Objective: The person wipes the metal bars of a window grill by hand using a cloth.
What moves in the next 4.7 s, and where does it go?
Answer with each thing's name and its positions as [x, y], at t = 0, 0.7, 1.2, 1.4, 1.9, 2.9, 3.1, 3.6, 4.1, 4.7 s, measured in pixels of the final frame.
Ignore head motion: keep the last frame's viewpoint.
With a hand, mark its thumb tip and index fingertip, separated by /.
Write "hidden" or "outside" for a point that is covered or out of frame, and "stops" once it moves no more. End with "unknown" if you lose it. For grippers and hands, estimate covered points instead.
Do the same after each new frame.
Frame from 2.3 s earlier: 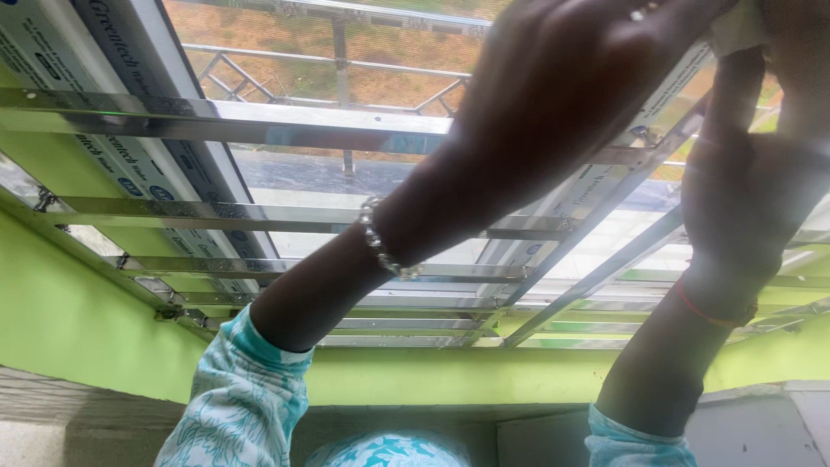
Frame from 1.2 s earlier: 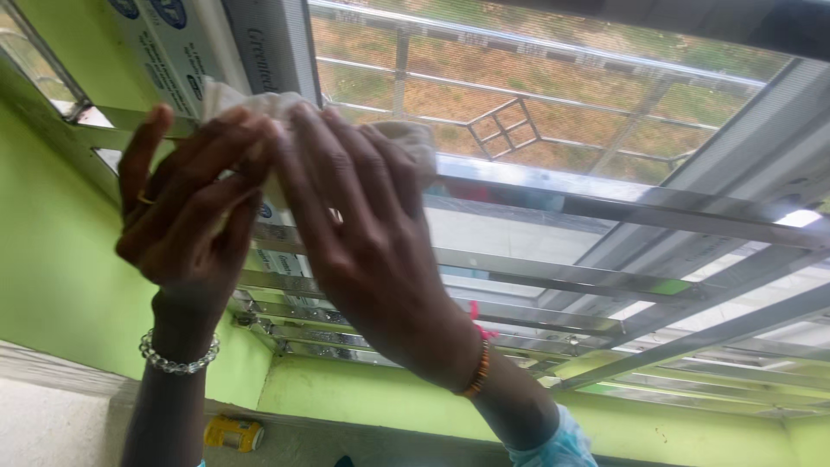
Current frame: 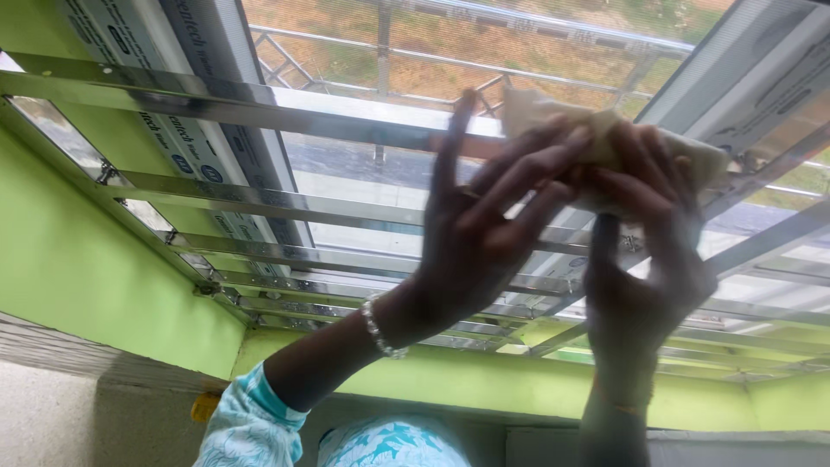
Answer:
white wiping cloth: [607, 145] [592, 239] [400, 202] [279, 187] [167, 173] [568, 243] [529, 254] [392, 249] [246, 258] [474, 353]
left hand: [561, 187]/[561, 191] [561, 257]/[568, 247] [371, 241]/[371, 230] [254, 222]/[244, 214] [148, 215]/[100, 160] [530, 276]/[538, 266] [508, 290]/[504, 292] [366, 275]/[368, 272] [238, 298]/[232, 293] [450, 377]/[450, 370]
right hand: [602, 193]/[602, 181] [585, 273]/[584, 241] [368, 248]/[381, 219] [265, 225]/[248, 193] [158, 209]/[129, 173] [544, 274]/[554, 260] [519, 282]/[525, 279] [379, 279]/[378, 268] [241, 289]/[234, 283] [466, 381]/[468, 368]

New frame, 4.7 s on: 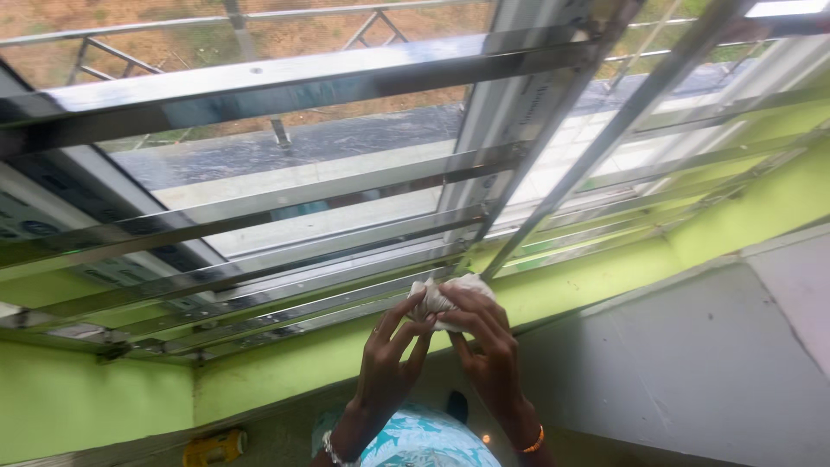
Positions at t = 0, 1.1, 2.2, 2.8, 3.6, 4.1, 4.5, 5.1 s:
white wiping cloth: [444, 298] [690, 162] [780, 133] outside [696, 171] [649, 197] [609, 207] [701, 183]
left hand: [430, 331]/[427, 324] [661, 192]/[677, 159] [772, 149]/[778, 109] outside/[828, 131] [692, 182]/[689, 180] [622, 230]/[628, 220] [592, 231]/[598, 213] [663, 199]/[660, 196]
right hand: [446, 328]/[443, 315] [700, 179]/[700, 158] [774, 152]/[768, 123] [827, 124]/[823, 118] [690, 169]/[701, 163] [648, 217]/[650, 208] [616, 227]/[614, 211] [668, 186]/[672, 184]

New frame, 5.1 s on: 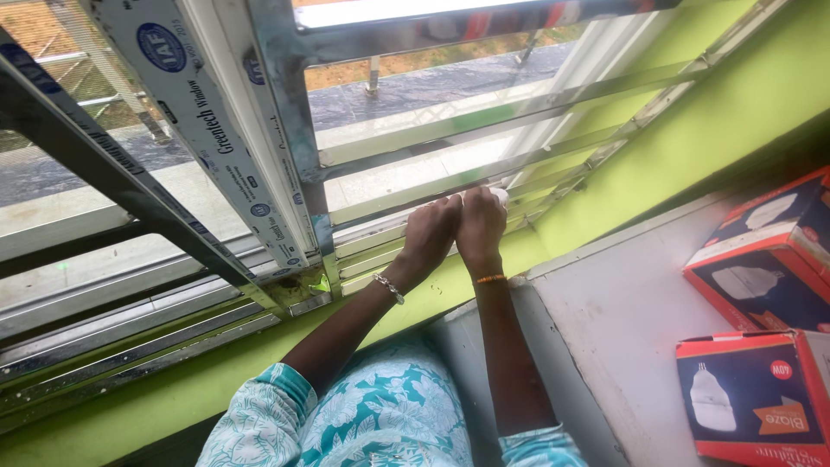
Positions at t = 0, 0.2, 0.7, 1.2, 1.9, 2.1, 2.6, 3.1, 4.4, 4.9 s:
white wiping cloth: [490, 197] [499, 192] [488, 197] [544, 185] [577, 167] [561, 179] [497, 204] [416, 233] [375, 256] [450, 229]
left hand: [456, 214]/[452, 211] [457, 217]/[455, 211] [473, 202]/[471, 206] [524, 186]/[522, 189] [564, 168]/[562, 165] [551, 175]/[545, 172] [486, 208]/[483, 210] [404, 237]/[406, 236] [362, 268]/[367, 250] [427, 244]/[432, 238]
right hand: [462, 200]/[467, 197] [468, 206]/[472, 202] [478, 211]/[484, 207] [545, 185]/[531, 177] [576, 170]/[570, 158] [563, 183]/[560, 170] [507, 213]/[497, 200] [409, 239]/[412, 237] [381, 258]/[374, 246] [434, 240]/[439, 228]

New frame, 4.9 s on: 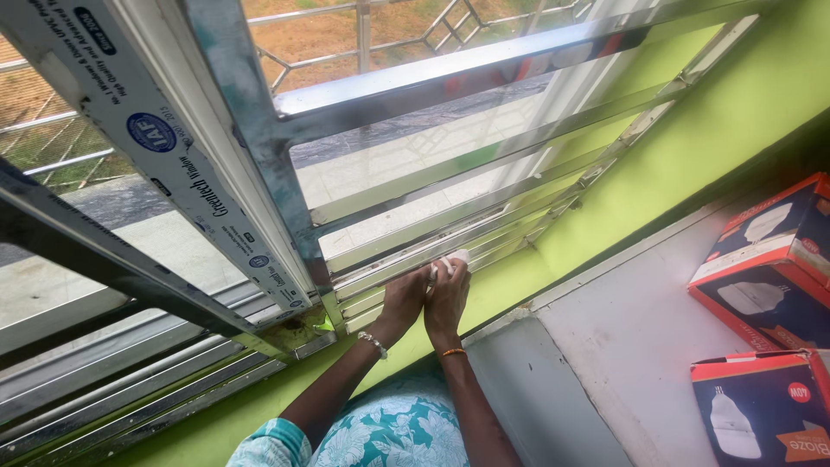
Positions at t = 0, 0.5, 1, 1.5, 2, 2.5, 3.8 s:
white wiping cloth: [449, 263] [508, 232] [531, 220] [512, 233] [422, 274] [366, 318] hidden
left hand: [427, 280]/[432, 273] [483, 239]/[478, 238] [495, 233]/[490, 231] [479, 255]/[475, 252] [415, 293]/[410, 290] [359, 360]/[360, 324] [412, 321]/[416, 306]
right hand: [434, 276]/[437, 264] [500, 235]/[505, 225] [527, 223]/[529, 216] [500, 235]/[511, 227] [403, 291]/[430, 265] [370, 340]/[373, 321] [489, 238]/[487, 240]

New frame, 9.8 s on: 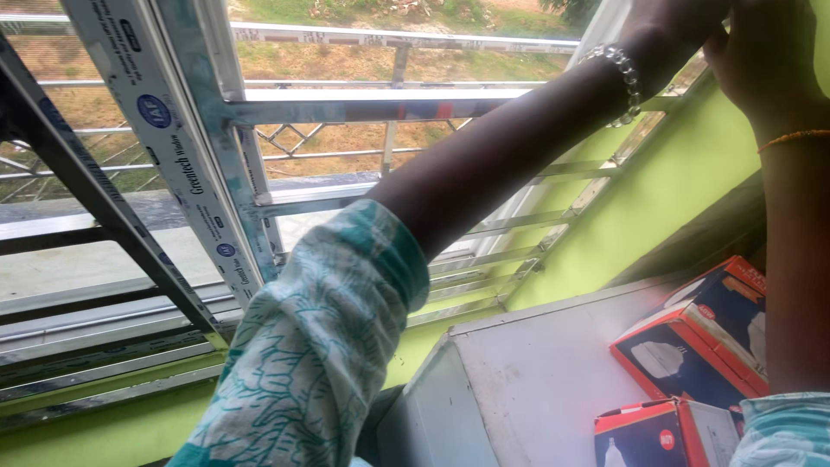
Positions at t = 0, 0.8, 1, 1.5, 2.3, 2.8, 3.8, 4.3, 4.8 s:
white wiping cloth: hidden [678, 59] [669, 64] [576, 78] [364, 108] [603, 77] [583, 152] [386, 195] [317, 184]
left hand: [701, 41]/[696, 33] [643, 112]/[641, 81] [632, 112]/[618, 108] [481, 101]/[479, 100] [345, 110]/[339, 77] [586, 107]/[580, 101] [575, 187]/[568, 184] [372, 204]/[366, 184] [313, 221]/[320, 180]
right hand: [726, 38]/[733, 25] [639, 117]/[642, 73] [625, 116]/[633, 74] [496, 109]/[478, 77] [374, 124]/[343, 67] [583, 113]/[589, 68] [586, 188]/[565, 160] [390, 208]/[375, 180] [361, 211]/[317, 180]

